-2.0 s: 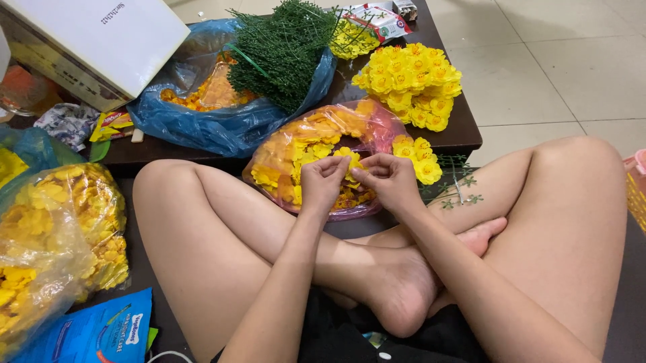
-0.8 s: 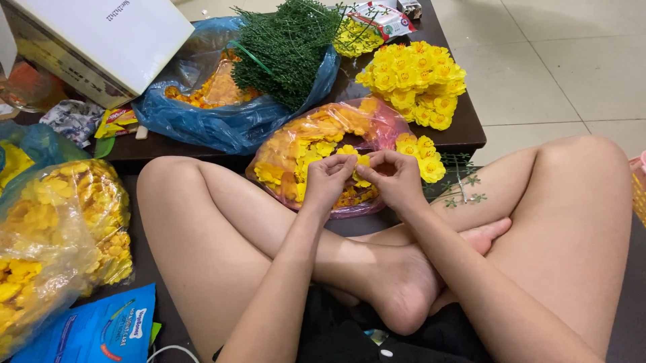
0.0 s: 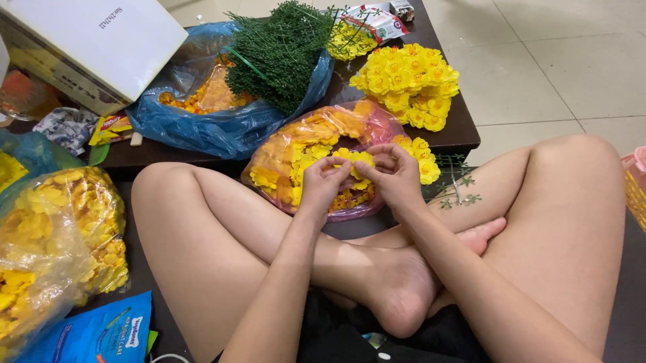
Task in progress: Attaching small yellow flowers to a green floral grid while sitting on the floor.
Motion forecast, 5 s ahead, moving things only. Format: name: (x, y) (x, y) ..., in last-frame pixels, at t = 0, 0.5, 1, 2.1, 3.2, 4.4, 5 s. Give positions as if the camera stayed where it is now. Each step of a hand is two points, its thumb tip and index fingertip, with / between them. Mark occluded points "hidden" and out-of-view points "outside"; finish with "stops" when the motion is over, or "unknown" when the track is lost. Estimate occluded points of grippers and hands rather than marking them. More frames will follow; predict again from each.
layered yellow fabric flower: (357, 162) (355, 161) (358, 163) (404, 167) (397, 183) stops
green floral grid with yellow flowers: (435, 175) (435, 175) (435, 175) (418, 174) stops
left hand: (348, 163)/(346, 163) (347, 163)/(336, 156) (344, 160)/(336, 155) (394, 182)/(389, 181) (389, 188)/(386, 182) stops
right hand: (355, 166)/(370, 151) (358, 163)/(373, 146) (355, 166)/(371, 146) (401, 171)/(408, 162) (396, 186)/(400, 182) stops

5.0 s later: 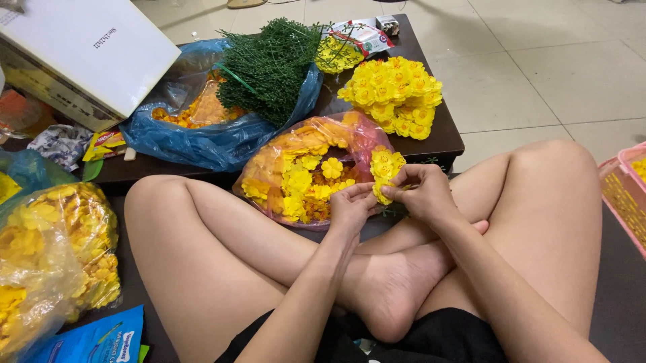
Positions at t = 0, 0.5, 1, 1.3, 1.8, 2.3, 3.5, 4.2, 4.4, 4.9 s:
left hand: (379, 195)/(375, 185) (377, 194)/(376, 187) (376, 190)/(376, 186) (377, 191)/(376, 187) (377, 188)/(378, 186) (377, 188)/(377, 187) (379, 188)/(379, 187) (335, 183)/(337, 181) (324, 193)/(320, 175) (320, 199)/(324, 188)

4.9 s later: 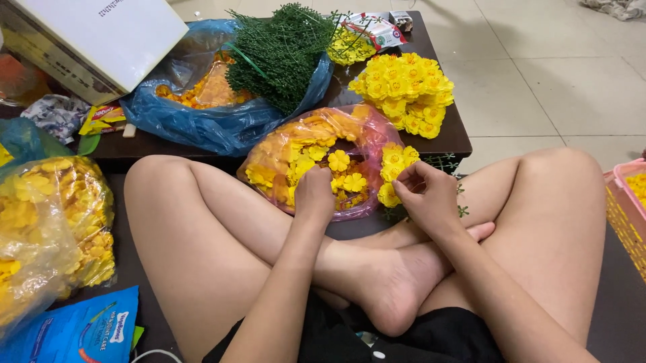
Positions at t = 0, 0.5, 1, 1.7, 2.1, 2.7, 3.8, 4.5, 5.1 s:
tiny yellow plastic stamen: hidden hidden hidden hidden hidden hidden (344, 172) (359, 180) (361, 173)
left hand: (324, 191)/(329, 181) (333, 187)/(345, 172) (332, 187)/(343, 180) (346, 184)/(350, 178) (348, 184)/(353, 178) (325, 176)/(327, 172) (346, 177)/(340, 167) (295, 153)/(296, 152) (346, 189)/(346, 183)
right hand: (395, 185)/(401, 181) (396, 184)/(400, 182) (395, 185)/(401, 182) (394, 187)/(401, 183) (395, 186)/(401, 184) (389, 183)/(390, 186) (359, 194)/(346, 176) (361, 185)/(364, 178) (364, 178)/(365, 172)

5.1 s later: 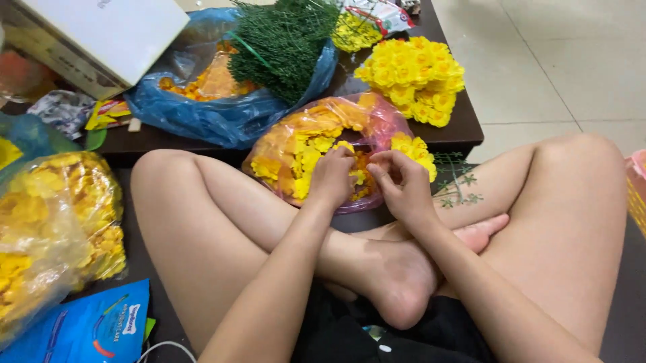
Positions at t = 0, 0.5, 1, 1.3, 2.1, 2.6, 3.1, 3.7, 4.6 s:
small orange flower center: hidden hidden (361, 167) (359, 171) (368, 167) (372, 167) stops
left hand: (353, 179)/(353, 173) (349, 159)/(351, 156) (359, 170)/(351, 168) (360, 177)/(358, 169) (362, 172)/(365, 164) (364, 172)/(370, 164) (369, 174)/(376, 168) stops
right hand: (371, 168)/(372, 162) (368, 178)/(367, 166) (373, 169)/(366, 172) (360, 176)/(362, 175) (369, 178)/(370, 176) (374, 173)/(378, 169) (372, 173)/(378, 170) (374, 172)/(380, 169) (373, 170)/(383, 167)

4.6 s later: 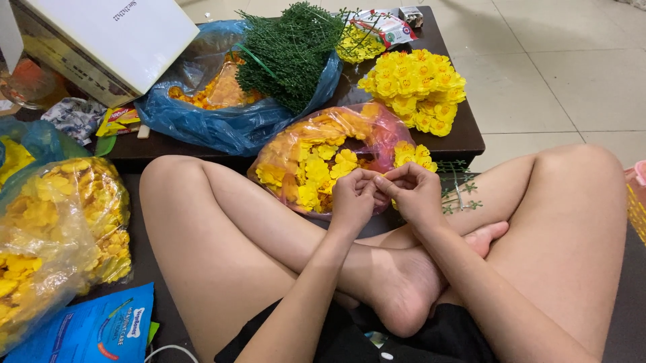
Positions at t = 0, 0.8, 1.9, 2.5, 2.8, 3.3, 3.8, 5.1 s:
tiny yellow plastic stamen: (380, 174) (383, 178) (386, 172) (389, 170) (388, 169) (376, 183) (372, 186) hidden
small yellow fabric petal piece: hidden hidden hidden hidden hidden (366, 188) (377, 183) (388, 174)
left hand: (376, 182)/(383, 178) (377, 188)/(388, 176) (324, 169)/(327, 161) (343, 180)/(336, 163) (348, 171)/(344, 164) (361, 184)/(359, 174) (360, 187)/(359, 177) (369, 183)/(362, 176)
right hand: (376, 180)/(386, 178) (374, 180)/(378, 172) (390, 170)/(386, 167) (390, 171)/(387, 169) (387, 171)/(387, 168) (373, 190)/(378, 169) (373, 191)/(376, 176) (374, 183)/(384, 166)

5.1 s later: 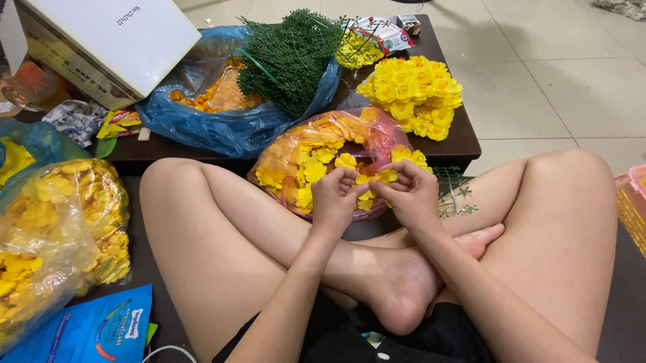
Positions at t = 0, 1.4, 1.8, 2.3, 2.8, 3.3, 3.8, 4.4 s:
small yellow fabric petal piece: (385, 176) (387, 175) (381, 178) (375, 176) (366, 176) (364, 180) stops
left hand: (367, 185)/(359, 178) (368, 190)/(369, 192) (364, 190)/(364, 194) (336, 176)/(338, 181) (348, 187)/(329, 181) (351, 182)/(330, 178) (359, 184)/(332, 180) (359, 184)/(336, 182)
right hand: (372, 186)/(381, 169) (377, 183)/(386, 168) (367, 195)/(377, 172) (371, 188)/(372, 170) (355, 194)/(362, 167) (355, 200)/(360, 175) (360, 191)/(364, 171) (362, 191)/(364, 172)

